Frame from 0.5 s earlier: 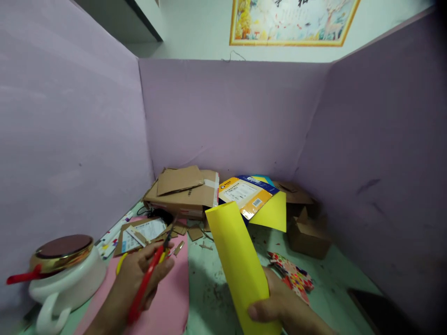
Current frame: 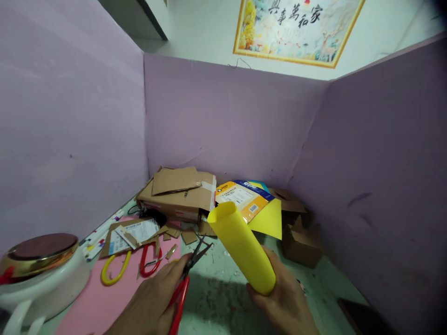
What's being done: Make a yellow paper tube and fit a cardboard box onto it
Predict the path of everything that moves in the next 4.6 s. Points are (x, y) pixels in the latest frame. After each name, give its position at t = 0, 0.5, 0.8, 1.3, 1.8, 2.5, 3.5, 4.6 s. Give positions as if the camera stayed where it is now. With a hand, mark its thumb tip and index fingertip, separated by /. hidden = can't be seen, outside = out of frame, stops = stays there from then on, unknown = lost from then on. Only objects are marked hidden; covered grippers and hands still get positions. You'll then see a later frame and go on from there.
yellow paper-covered tube: (243, 248) (235, 252) (235, 252) (238, 252) (238, 254) (236, 254) (235, 253) (222, 259)
red and yellow handled scissors: (183, 279) (185, 287) (186, 290) (182, 292) (175, 295) (176, 298) (185, 293) (189, 290)
left hand: (184, 294)/(193, 254) (184, 307)/(201, 278) (185, 312)/(202, 289) (187, 306)/(199, 305) (182, 313)/(197, 315) (188, 312)/(180, 325) (196, 297)/(205, 291) (193, 294)/(199, 297)
right hand: (256, 287)/(248, 257) (261, 281)/(253, 250) (261, 280)/(254, 249) (260, 280)/(256, 250) (261, 281)/(256, 250) (260, 283)/(254, 252) (255, 288)/(246, 257) (253, 291)/(246, 257)

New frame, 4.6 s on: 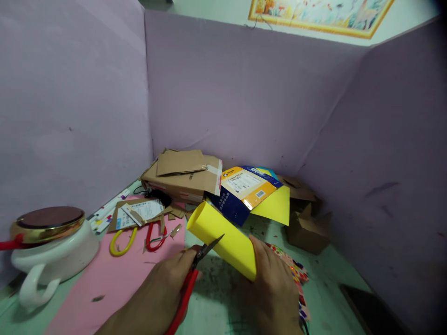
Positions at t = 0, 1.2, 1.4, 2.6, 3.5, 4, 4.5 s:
yellow paper-covered tube: (226, 240) (222, 254) (225, 256) (224, 249) (223, 245) stops
red and yellow handled scissors: (193, 267) (173, 268) (178, 268) (181, 271) (184, 269) stops
left hand: (197, 270)/(202, 272) (177, 269)/(184, 267) (183, 272)/(195, 271) (181, 272)/(197, 251) (184, 271)/(195, 264) (186, 272)/(197, 257) (188, 275)/(198, 274)
right hand: (255, 270)/(251, 239) (229, 283)/(235, 249) (231, 287)/(234, 251) (237, 288)/(228, 257) (238, 279)/(236, 246) (241, 267)/(243, 242) (242, 264)/(244, 242)

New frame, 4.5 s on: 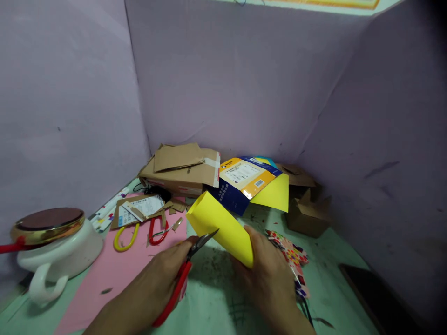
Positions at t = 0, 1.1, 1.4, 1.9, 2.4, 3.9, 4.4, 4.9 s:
yellow paper-covered tube: (225, 232) (229, 248) (229, 246) (230, 245) (233, 248) (223, 245) (223, 244) (219, 239)
left hand: (190, 265)/(200, 263) (181, 263)/(202, 251) (183, 257)/(191, 265) (180, 260)/(194, 258) (180, 255)/(197, 237) (186, 264)/(201, 240) (181, 263)/(198, 246) (177, 262)/(194, 249)
right hand: (242, 251)/(244, 231) (241, 279)/(235, 248) (242, 281)/(236, 251) (243, 277)/(237, 246) (242, 277)/(237, 249) (242, 284)/(236, 248) (242, 281)/(237, 248) (240, 266)/(237, 239)

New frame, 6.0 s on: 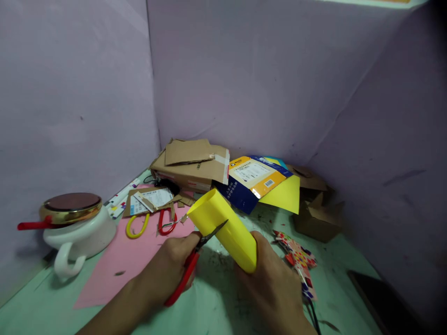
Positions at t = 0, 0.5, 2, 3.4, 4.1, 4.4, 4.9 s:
yellow paper-covered tube: (227, 232) (232, 243) (237, 234) (230, 242) (234, 243) (254, 257) (243, 252)
red and yellow handled scissors: (195, 253) (193, 253) (196, 254) (198, 253) (173, 231) (155, 220) (157, 223)
left hand: (191, 257)/(196, 259) (192, 253)/(198, 261) (196, 259)/(196, 268) (195, 258)/(194, 267) (180, 226)/(179, 230) (154, 220)/(154, 219) (225, 276)/(224, 222)
right hand: (244, 261)/(245, 237) (247, 278)/(233, 248) (255, 258)/(250, 230) (253, 258)/(246, 231) (250, 260)/(246, 231) (245, 279)/(240, 255) (252, 302)/(221, 255)

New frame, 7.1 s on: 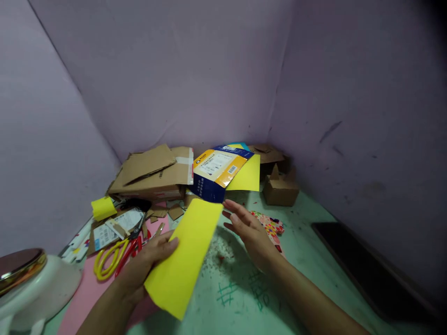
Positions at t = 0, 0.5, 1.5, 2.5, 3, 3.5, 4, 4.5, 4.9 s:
yellow paper-covered tube: (185, 258) (197, 254) (200, 231) (207, 241) (224, 238) (212, 249) (209, 247) (222, 245) (222, 246)
left hand: (184, 239)/(190, 228) (171, 228)/(187, 228) (175, 243)/(173, 223) (176, 242)/(167, 225) (157, 265)/(154, 240) (178, 249)/(175, 247) (182, 253)/(178, 250) (199, 260)/(193, 236) (188, 249)/(191, 254)
right hand: (229, 216)/(223, 203) (226, 239)/(219, 218) (218, 248)/(226, 244) (232, 223)/(230, 217) (234, 222)/(231, 223) (234, 227)/(226, 220) (229, 227)/(221, 224) (224, 229)/(226, 211) (228, 231)/(227, 211)

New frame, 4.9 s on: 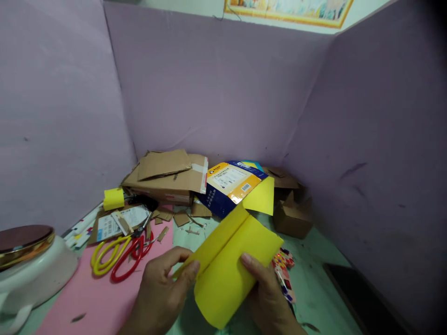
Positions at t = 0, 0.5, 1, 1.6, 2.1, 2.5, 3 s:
yellow paper-covered tube: (234, 266) (248, 257) (259, 248) (276, 241) (263, 254) (254, 257) (256, 256)
red and yellow handled scissors: (124, 250) (126, 246) (123, 235) (187, 274) (189, 277) (187, 278) (188, 282)
left hand: (200, 261)/(199, 267) (124, 251)/(132, 243) (129, 227)/(120, 227) (183, 281)/(195, 250) (185, 284)/(194, 249) (185, 284)/(196, 248) (192, 283)/(202, 257)
right hand: (244, 251)/(239, 229) (249, 243)/(252, 229) (266, 230)/(266, 223) (280, 228)/(281, 217) (268, 239)/(264, 223) stops

